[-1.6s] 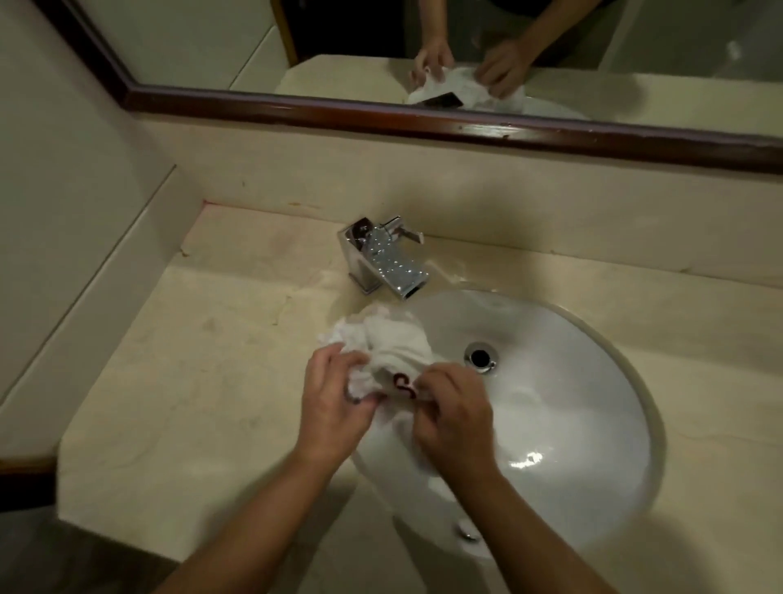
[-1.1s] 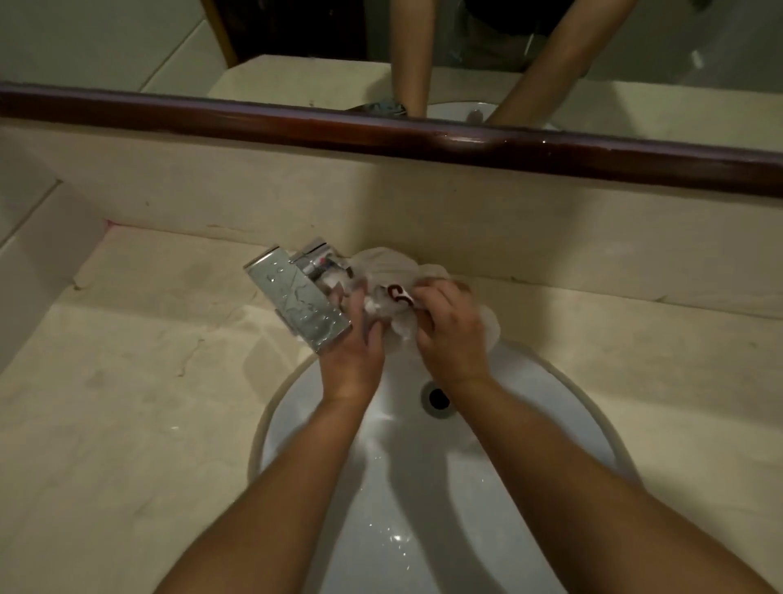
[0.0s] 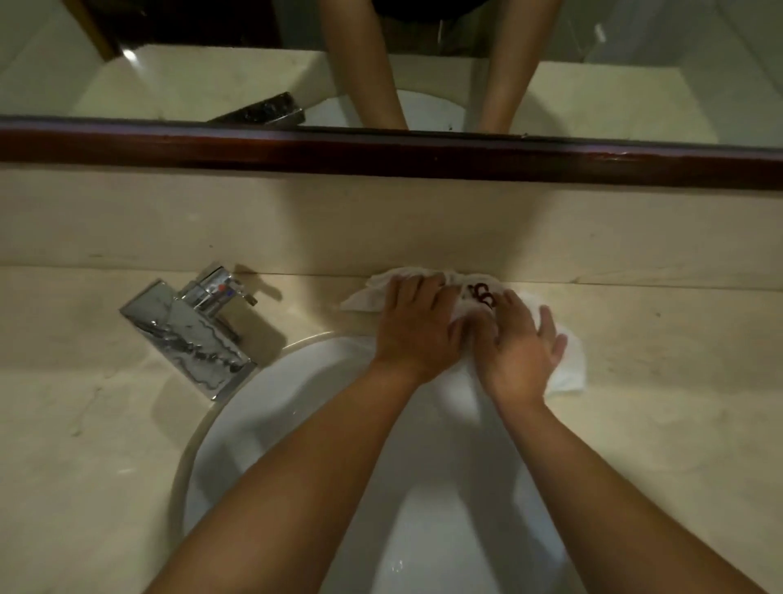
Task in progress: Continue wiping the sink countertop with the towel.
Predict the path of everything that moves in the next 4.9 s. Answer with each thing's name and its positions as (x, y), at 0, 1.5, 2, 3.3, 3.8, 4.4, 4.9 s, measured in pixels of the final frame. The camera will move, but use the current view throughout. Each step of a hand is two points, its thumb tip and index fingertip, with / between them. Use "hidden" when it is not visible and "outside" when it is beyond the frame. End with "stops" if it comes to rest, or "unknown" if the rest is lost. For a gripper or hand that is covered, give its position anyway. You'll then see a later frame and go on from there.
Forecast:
white towel with red logo: (475, 306) (605, 339) (644, 490) (772, 479) outside outside (660, 463)
left hand: (461, 322)/(444, 302) (613, 353)/(580, 311) (646, 519)/(596, 476) outside/(726, 438) outside outside (654, 459)/(611, 421)
right hand: (487, 317)/(493, 296) (620, 338)/(626, 307) (664, 509)/(654, 460) outside outside outside (688, 470)/(675, 438)

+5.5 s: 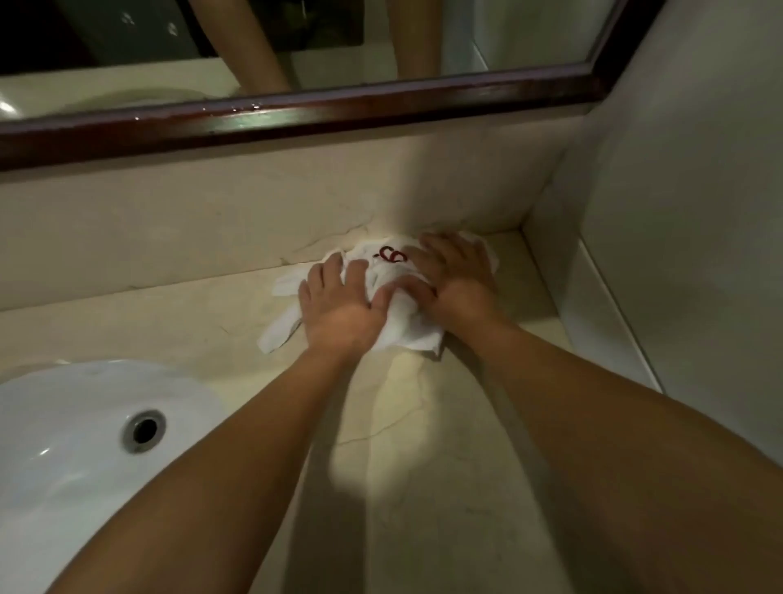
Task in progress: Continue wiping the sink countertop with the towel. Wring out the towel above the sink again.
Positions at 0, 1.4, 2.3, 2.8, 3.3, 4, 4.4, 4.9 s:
white towel with red logo: (391, 288) outside outside hidden hidden hidden hidden hidden
left hand: (386, 283)/(357, 261) outside outside unknown
right hand: (404, 280)/(407, 257) outside outside unknown

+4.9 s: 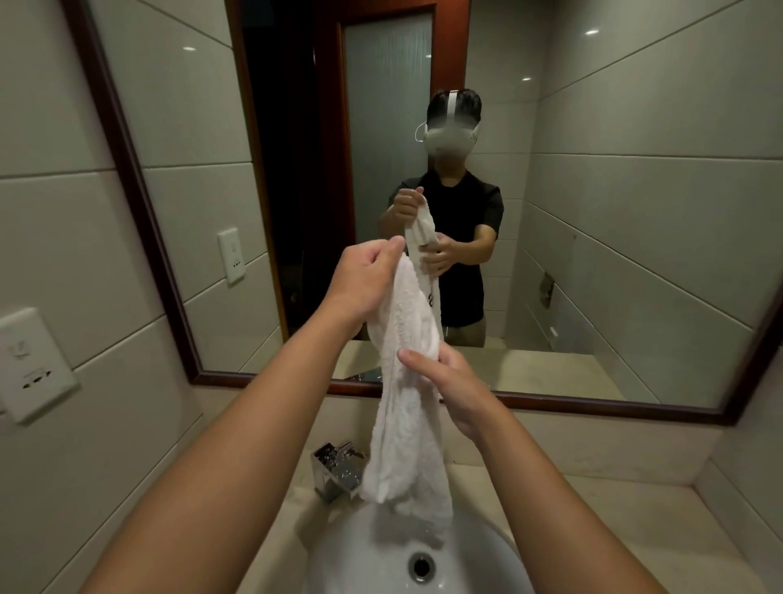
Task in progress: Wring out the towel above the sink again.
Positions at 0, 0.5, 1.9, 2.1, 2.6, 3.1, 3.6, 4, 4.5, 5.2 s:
white towel with red logo: (406, 392) (405, 415) (412, 372) (420, 361) (413, 334) (346, 390) (386, 361) (390, 379) (391, 363) (372, 384)
left hand: (402, 235)/(394, 275) (414, 189)/(415, 225) (375, 266)/(408, 267) (389, 246)/(418, 240) (367, 207)/(388, 213) (312, 285)/(317, 282) (368, 312)/(368, 262) (401, 306)/(381, 283) (398, 312)/(384, 278) (336, 333)/(326, 340)
right hand: (393, 356)/(396, 342) (373, 312)/(380, 309) (471, 321)/(450, 331) (455, 358)/(442, 399) (433, 467)/(392, 506) (412, 376)/(410, 371) (403, 304)/(399, 274) (424, 281)/(384, 278) (430, 370)/(379, 382) (405, 336)/(380, 342)

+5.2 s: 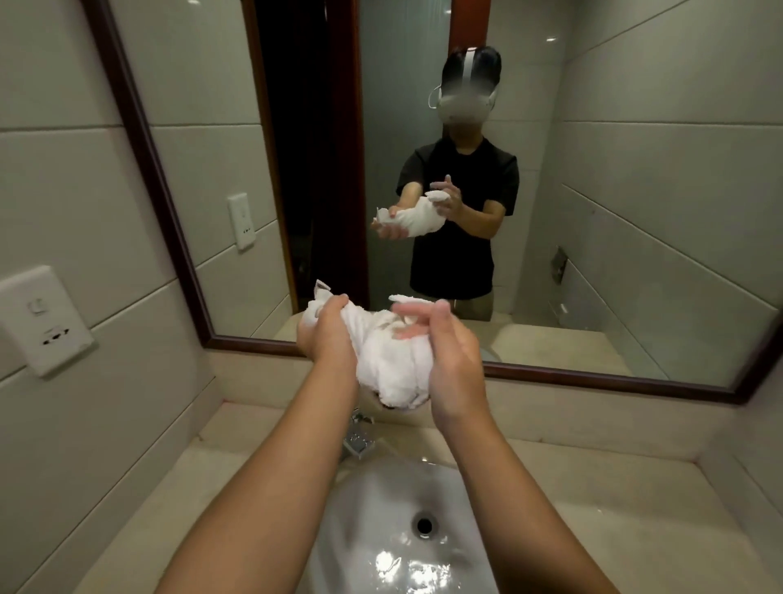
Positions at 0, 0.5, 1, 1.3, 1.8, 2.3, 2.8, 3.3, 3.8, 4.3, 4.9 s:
white towel with red logo: (385, 349) (400, 360) (399, 356) (403, 342) (366, 372) (387, 334) (412, 362) (404, 370) (403, 390) (419, 394) (431, 350)
left hand: (349, 299)/(339, 306) (358, 286)/(335, 289) (391, 276)/(363, 262) (366, 284)/(337, 278) (387, 336)/(377, 336) (339, 286)/(356, 292) (388, 305)/(372, 285) (354, 325)/(357, 338) (416, 381)/(419, 375) (422, 364)/(430, 377) (431, 388)/(428, 360)
right hand: (423, 300)/(397, 305) (449, 363)/(420, 369) (435, 363)/(389, 385) (435, 352)/(455, 349) (381, 404)/(361, 377) (417, 325)/(460, 297) (458, 356)/(402, 370) (444, 351)/(454, 361) (390, 380)/(405, 376) (435, 384)/(440, 381) (423, 327)/(425, 292)

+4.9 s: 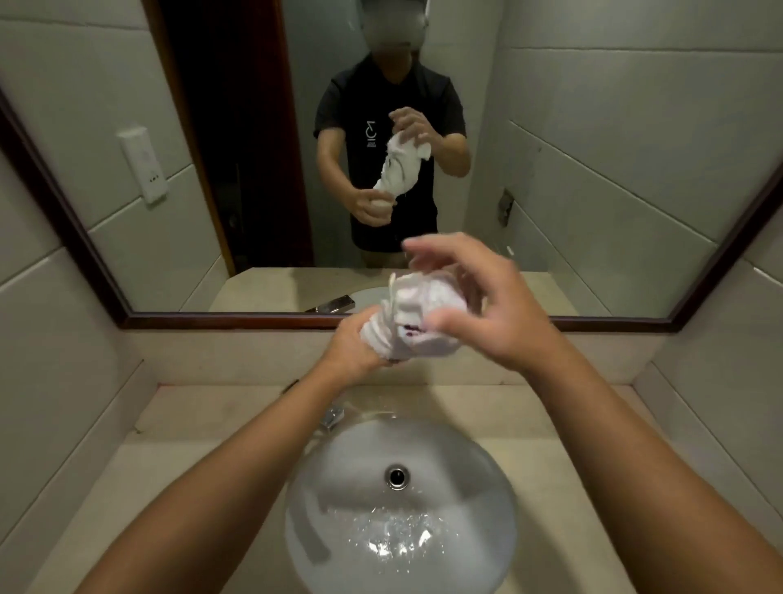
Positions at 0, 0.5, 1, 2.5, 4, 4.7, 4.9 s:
white towel with red logo: (414, 318) (435, 375) (440, 381) (421, 331) (448, 367) (424, 350) (427, 355)
left hand: (409, 356)/(403, 325) (398, 321)/(400, 297) (429, 335)/(434, 326) (421, 374)/(413, 333) (428, 410)/(431, 385) (414, 415)/(431, 389) (410, 424)/(438, 398)
right hand: (420, 300)/(410, 252) (472, 382)/(428, 388) (470, 380)/(444, 375) (466, 256)/(421, 283) (464, 333)/(464, 331) (426, 310)/(430, 312) (432, 320)/(428, 308)

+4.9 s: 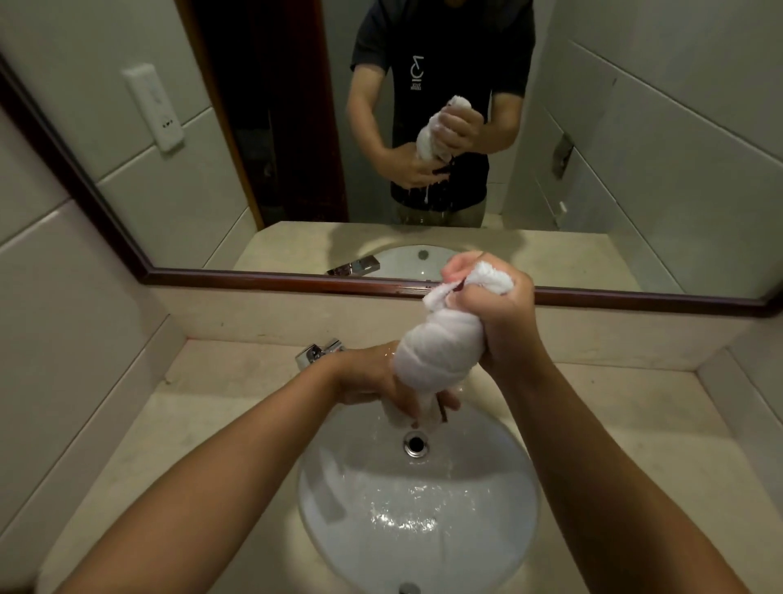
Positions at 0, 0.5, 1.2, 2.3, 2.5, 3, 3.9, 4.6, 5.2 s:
white towel with red logo: (443, 343) (467, 368) (433, 401) (447, 370) (434, 360) (419, 336) (447, 327) (457, 366) (456, 352)
left hand: (417, 421)/(454, 391) (429, 365)/(437, 333) (355, 400)/(386, 365) (412, 394)/(409, 356) (409, 418)/(404, 388) (415, 424)/(433, 382) (442, 383)/(431, 350) (434, 382)/(425, 313) (441, 386)/(415, 373)
right hand: (451, 302)/(447, 288) (503, 276)/(469, 286) (450, 443)/(451, 394) (474, 330)/(485, 332) (453, 310)/(460, 315) (401, 261)/(419, 272) (471, 266)/(447, 267) (483, 344)/(491, 341) (472, 301)/(505, 307)

